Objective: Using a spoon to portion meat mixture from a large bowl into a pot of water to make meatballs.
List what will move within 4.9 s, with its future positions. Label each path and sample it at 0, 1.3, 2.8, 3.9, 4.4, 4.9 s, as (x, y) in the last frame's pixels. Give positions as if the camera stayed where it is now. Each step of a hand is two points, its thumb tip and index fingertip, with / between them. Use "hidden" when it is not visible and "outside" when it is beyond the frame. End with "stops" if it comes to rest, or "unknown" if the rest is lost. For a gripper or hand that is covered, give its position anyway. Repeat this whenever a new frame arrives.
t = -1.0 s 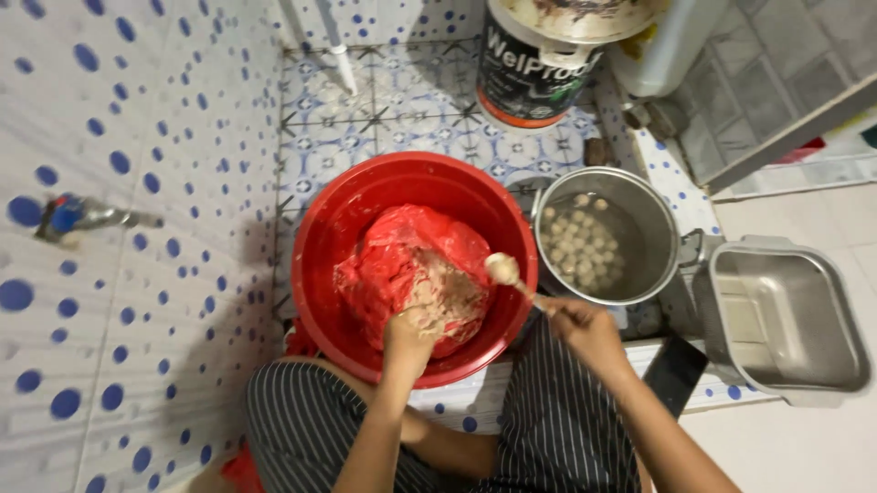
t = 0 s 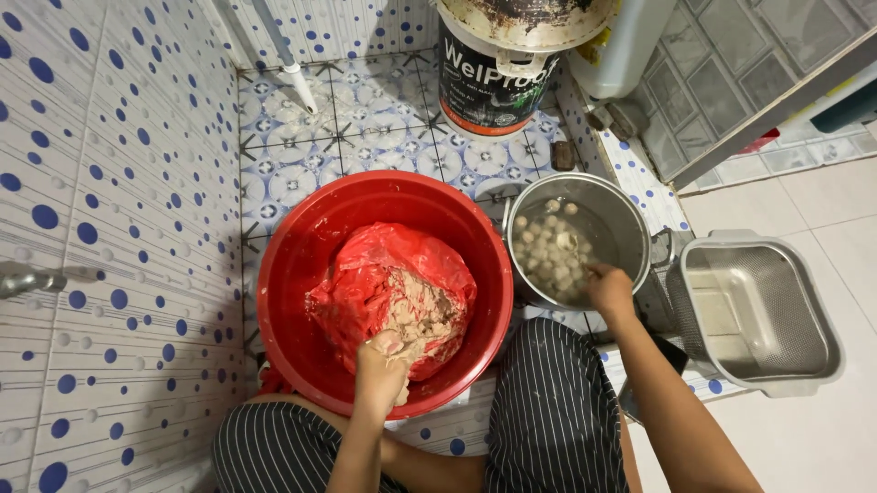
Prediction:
metal spoon: (585, 266) (450, 385) (459, 327) stops
handful of meat mixture: (392, 348) (390, 356) (410, 351) (406, 347) (405, 350) (406, 356)
left hand: (408, 357)/(404, 354) (409, 351)/(418, 348) (419, 362)/(421, 340) (432, 347)/(420, 347) (435, 352)/(426, 332) (423, 352)/(418, 351)
right hand: (592, 275)/(585, 266) (500, 398)/(482, 406) (478, 351)/(469, 341) stops

